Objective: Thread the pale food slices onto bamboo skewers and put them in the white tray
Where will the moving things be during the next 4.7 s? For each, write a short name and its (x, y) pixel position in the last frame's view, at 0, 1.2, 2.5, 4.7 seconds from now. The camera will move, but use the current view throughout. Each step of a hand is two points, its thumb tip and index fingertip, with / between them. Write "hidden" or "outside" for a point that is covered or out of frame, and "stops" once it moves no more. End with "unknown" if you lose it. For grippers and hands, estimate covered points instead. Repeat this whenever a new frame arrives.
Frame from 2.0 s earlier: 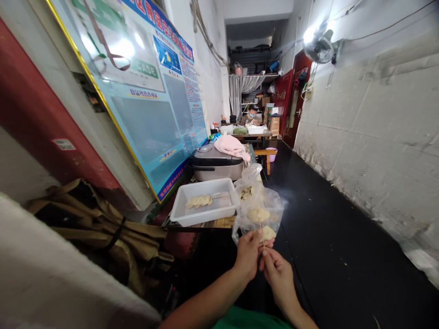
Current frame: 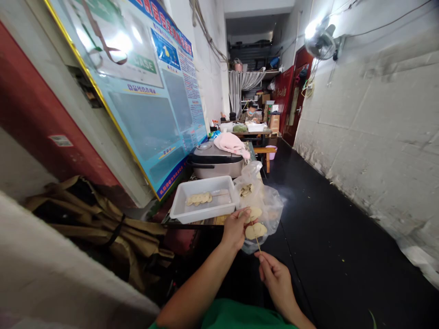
bamboo skewer with pale slices: (256, 230) (259, 228) (262, 227) (283, 229)
left hand: (252, 209)/(250, 209) (258, 214)/(255, 210) (246, 208)/(245, 204) (256, 181)/(255, 181)
right hand: (259, 256)/(253, 254) (263, 253)/(256, 251) (266, 251)/(259, 250) (290, 250)/(281, 248)

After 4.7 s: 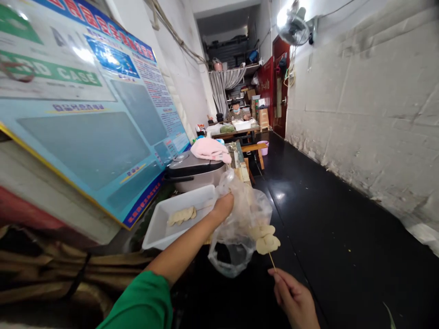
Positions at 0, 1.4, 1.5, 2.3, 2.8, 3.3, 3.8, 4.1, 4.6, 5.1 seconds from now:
bamboo skewer with pale slices: (268, 245) (217, 286) (217, 285) (217, 280) stops
left hand: (235, 189)/(235, 190) (189, 245)/(196, 239) (189, 246)/(196, 239) (194, 248)/(200, 239) (197, 247)/(200, 237) (192, 244)/(199, 240) (194, 245)/(197, 241) (196, 245)/(199, 241) (200, 248)/(202, 239) (196, 247)/(197, 242)
right hand: (274, 274)/(267, 269) (229, 327)/(226, 328) (229, 327)/(227, 328) (226, 322)/(224, 323) (225, 319)/(223, 317) (226, 324)/(222, 315) (226, 325)/(223, 311) (223, 327)/(222, 309) (225, 326)/(223, 305) (228, 325)/(224, 305)

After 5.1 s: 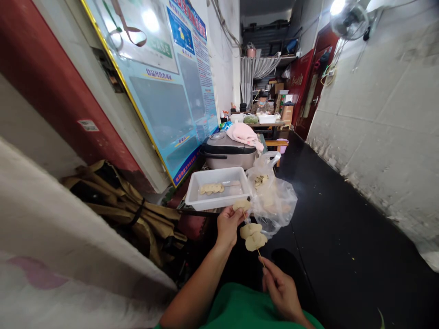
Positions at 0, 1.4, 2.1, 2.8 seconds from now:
pale food slice: (242, 206) (246, 205) (246, 206) (252, 209)

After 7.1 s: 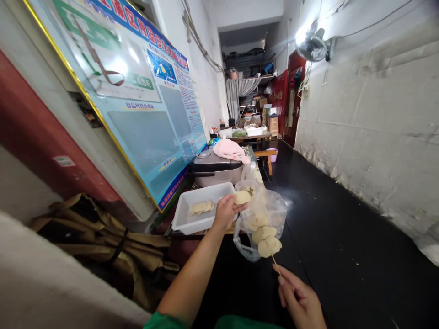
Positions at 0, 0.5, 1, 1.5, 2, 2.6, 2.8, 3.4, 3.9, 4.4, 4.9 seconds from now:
bamboo skewer with pale slices: (267, 243) (250, 247) (252, 247) stops
pale food slice: (259, 222) (242, 229) (242, 229) (243, 229) (244, 229) (244, 229) (244, 228) (245, 229) stops
pale food slice: (242, 196) (232, 209) (235, 211) (236, 211) (237, 211) (237, 212) (238, 213) (240, 216) stops
left hand: (238, 195)/(240, 197) (230, 209)/(232, 207) (231, 211)/(233, 207) (231, 211)/(234, 208) (232, 212)/(235, 209) (233, 213)/(235, 209) (233, 214)/(235, 210) (235, 214)/(236, 214) (236, 214)/(236, 216) stops
right hand: (280, 278)/(271, 265) (265, 280)/(258, 270) (265, 281)/(258, 271) (265, 280)/(258, 269) (266, 280)/(259, 270) (266, 282)/(259, 269) (265, 281)/(258, 269) (267, 281)/(260, 268) (268, 283)/(261, 269) (267, 283)/(260, 269) (267, 278)/(261, 265)

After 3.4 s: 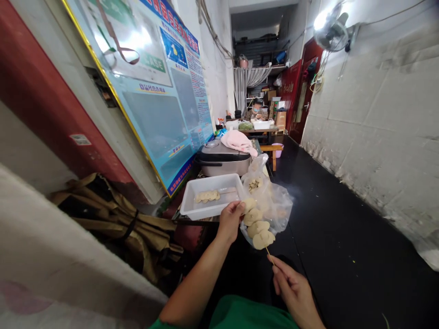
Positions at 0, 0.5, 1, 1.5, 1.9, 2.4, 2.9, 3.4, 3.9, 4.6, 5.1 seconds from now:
left hand: (245, 203)/(245, 203) (246, 203)/(245, 205) (246, 203)/(245, 204) (249, 204)/(247, 206) (249, 203)/(248, 202) (251, 204)/(248, 204) (249, 203)/(247, 201) (249, 202)/(248, 203) (249, 203)/(248, 202) (253, 203)/(252, 202) (255, 204)/(256, 201)
right hand: (274, 267)/(266, 254) (274, 268)/(267, 255) (273, 269)/(265, 256) (273, 265)/(267, 252) (276, 262)/(269, 250) (279, 259)/(271, 248) (281, 261)/(273, 249) (280, 259)/(272, 247) (281, 261)/(273, 249) (281, 260)/(274, 249) (276, 260)/(270, 249)

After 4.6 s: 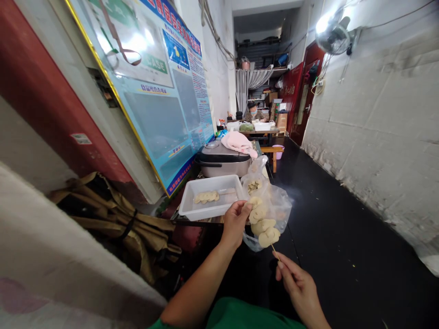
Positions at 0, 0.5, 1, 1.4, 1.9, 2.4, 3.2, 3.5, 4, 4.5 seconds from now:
bamboo skewer with pale slices: (264, 230) (262, 230) (260, 230) (261, 230) (261, 222) (261, 223) (264, 225) (261, 229) stops
left hand: (251, 205)/(250, 204) (253, 206)/(254, 203) (255, 210)/(254, 206) (254, 207)/(254, 205) (262, 223)/(266, 223) (267, 228)/(269, 231) (261, 224)/(268, 224) (261, 221)/(260, 220) (260, 220)/(259, 221) (264, 225)/(262, 226)
right hand: (279, 264)/(272, 252) (274, 264)/(268, 252) (273, 266)/(266, 255) (273, 265)/(267, 254) (270, 257)/(264, 246) (269, 258)/(263, 247) (270, 259)/(264, 252) stops

